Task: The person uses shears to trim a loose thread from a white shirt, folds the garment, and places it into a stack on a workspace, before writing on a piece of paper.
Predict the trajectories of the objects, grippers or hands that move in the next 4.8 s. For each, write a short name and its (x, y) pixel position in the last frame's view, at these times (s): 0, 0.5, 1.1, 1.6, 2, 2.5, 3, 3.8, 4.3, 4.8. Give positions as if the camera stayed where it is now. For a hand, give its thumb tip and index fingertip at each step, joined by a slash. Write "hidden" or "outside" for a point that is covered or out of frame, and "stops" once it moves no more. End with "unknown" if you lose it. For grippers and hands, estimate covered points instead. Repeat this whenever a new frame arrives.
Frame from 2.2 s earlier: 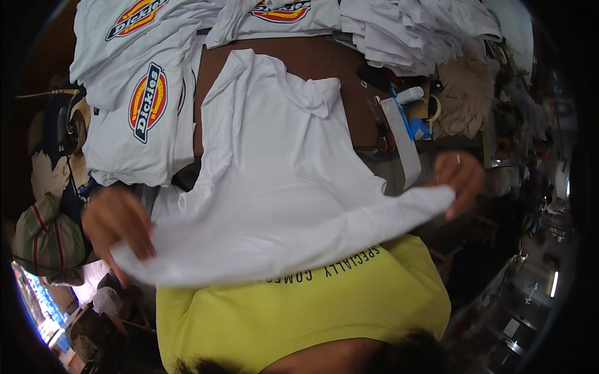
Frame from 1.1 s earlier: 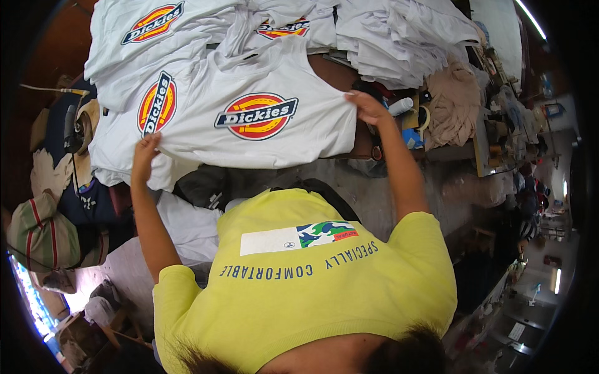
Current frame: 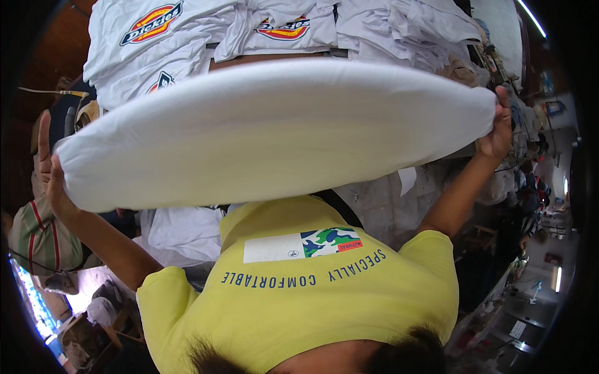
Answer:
white Dickies tank top: (276, 131) (158, 38) (279, 114) (283, 120) (278, 117) (279, 116) (274, 113) (277, 123) (279, 127) (277, 134)
right hand: (492, 102)/(482, 75) outside (370, 142)/(376, 134) (362, 155)/(366, 143) (306, 99)/(311, 81) (318, 72)/(321, 63) (321, 71)/(324, 59) (366, 163)/(371, 161) (371, 159)/(372, 159) (368, 159)/(372, 155)

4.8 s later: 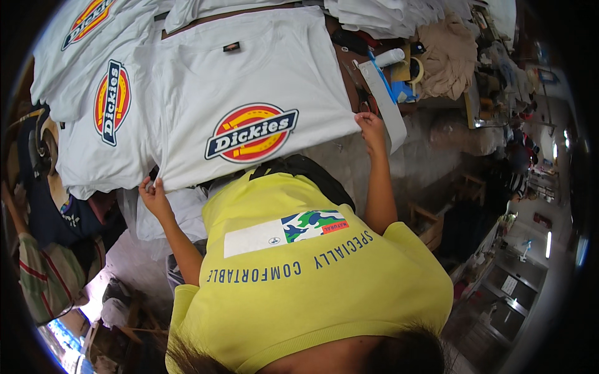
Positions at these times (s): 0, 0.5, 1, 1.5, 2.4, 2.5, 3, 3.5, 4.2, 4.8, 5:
white Dickies tank top: (248, 101) (244, 89) (242, 89) (242, 88) (241, 84) (240, 84) (243, 85) (244, 85) (246, 92) (246, 105) (246, 101)
left hand: (159, 178)/(152, 177) (193, 91)/(186, 75) (172, 52)/(161, 57) (165, 55)/(158, 60) (176, 60)/(173, 56) (190, 76)/(184, 62) (189, 64)/(179, 48) (155, 157)/(151, 158) (164, 166)/(162, 162) (167, 185)/(162, 183) (162, 179)/(155, 178)
right hand: (354, 118)/(357, 113) (267, 81)/(270, 58) (277, 55)/(282, 35) (281, 27)/(286, 20) (289, 43)/(297, 27) (272, 61)/(274, 41) (279, 36)/(283, 22) (357, 120)/(358, 120) (355, 113)/(352, 117) (359, 118)/(358, 121) (358, 115)/(359, 114)

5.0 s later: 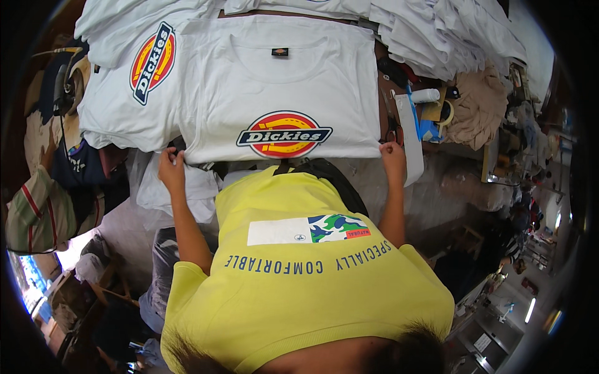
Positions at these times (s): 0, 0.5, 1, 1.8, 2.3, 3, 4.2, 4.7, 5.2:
white Dickies tank top: (283, 101) (282, 88) (286, 86) (279, 85) (284, 79) (281, 82) (237, 120) hidden outside
left hand: (180, 151)/(174, 149) (236, 69)/(229, 52) (252, 56)/(245, 34) (320, 104)/(328, 88) (229, 33)/(221, 33) (200, 76)/(187, 68) (79, 182)/(61, 166) unknown
right hand: (383, 143)/(384, 142) (316, 85)/(322, 66) (332, 49)/(337, 38) (327, 34)/(335, 34) (235, 108)/(225, 88) (310, 108)/(307, 96) (482, 100)/(466, 79) unknown

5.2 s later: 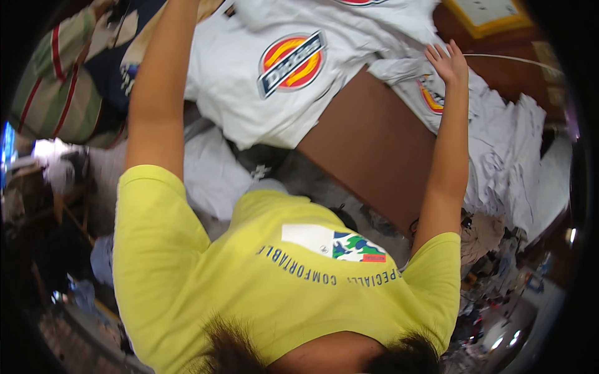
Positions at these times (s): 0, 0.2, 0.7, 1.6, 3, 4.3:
stack of inside-out white tank tops: hidden hidden hidden (183, 162) (183, 162) (193, 181)
plain white garment: (213, 173) (213, 173) (215, 168) (276, 172) (266, 177) (266, 177)
clear plastic bag: (177, 155) (177, 155) (177, 155) (183, 163) (192, 163) (196, 178)
bundle of gray garments: hidden hidden (266, 145) (266, 145) (265, 168) (251, 141)
left hand: outside (170, 77)/(171, 72) (209, 168)/(190, 187) (217, 176)/(213, 170) (211, 168)/(213, 168) (206, 163)/(211, 162)
right hand: (448, 40)/(440, 37) (408, 98)/(399, 91) (311, 214)/(306, 211) (272, 163)/(276, 144) (222, 172)/(223, 155) (243, 179)/(233, 183)

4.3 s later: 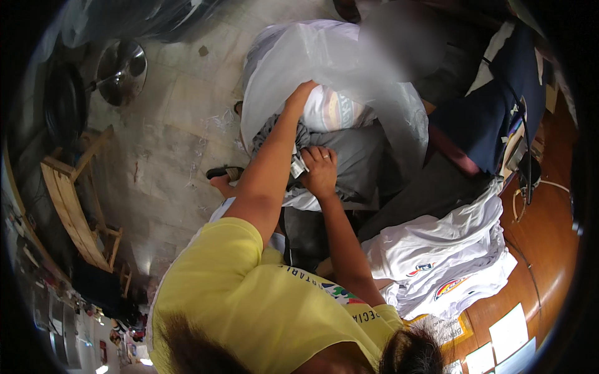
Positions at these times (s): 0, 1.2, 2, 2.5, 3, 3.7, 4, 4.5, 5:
stack of inside-out white tank tops: (332, 108) (390, 223) (380, 373) (337, 351) (349, 366) (353, 363) (349, 364) (349, 371) outside
bundle of gray garments: (342, 159) hidden (293, 166) (293, 166) hidden hidden hidden hidden hidden
left hand: (322, 85)/(317, 87) (400, 373)/outside outside (355, 268)/(362, 230) (369, 275)/(398, 274) (345, 305)/(350, 317) (339, 308)/(340, 317) (328, 313)/(339, 318) (338, 329)/(352, 327)
right hand: (306, 167)/(303, 152) (387, 305)/(401, 287) (343, 368)/(352, 359) (310, 311)/(313, 313) (290, 310)/(292, 313) (326, 305)/(328, 315) (332, 308)/(347, 311) (331, 305)/(352, 297) (304, 303)/(323, 293)

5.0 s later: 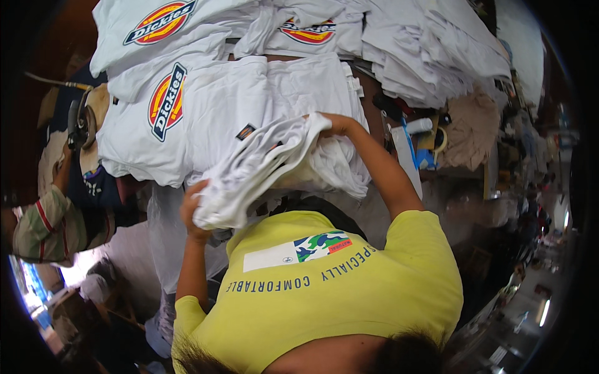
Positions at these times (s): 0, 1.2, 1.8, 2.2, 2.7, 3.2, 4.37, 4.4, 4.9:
stack of inside-out white tank tops: (276, 150) (273, 125) (292, 106) (293, 107) (282, 99) (274, 100) (281, 113) (282, 113) (292, 110)

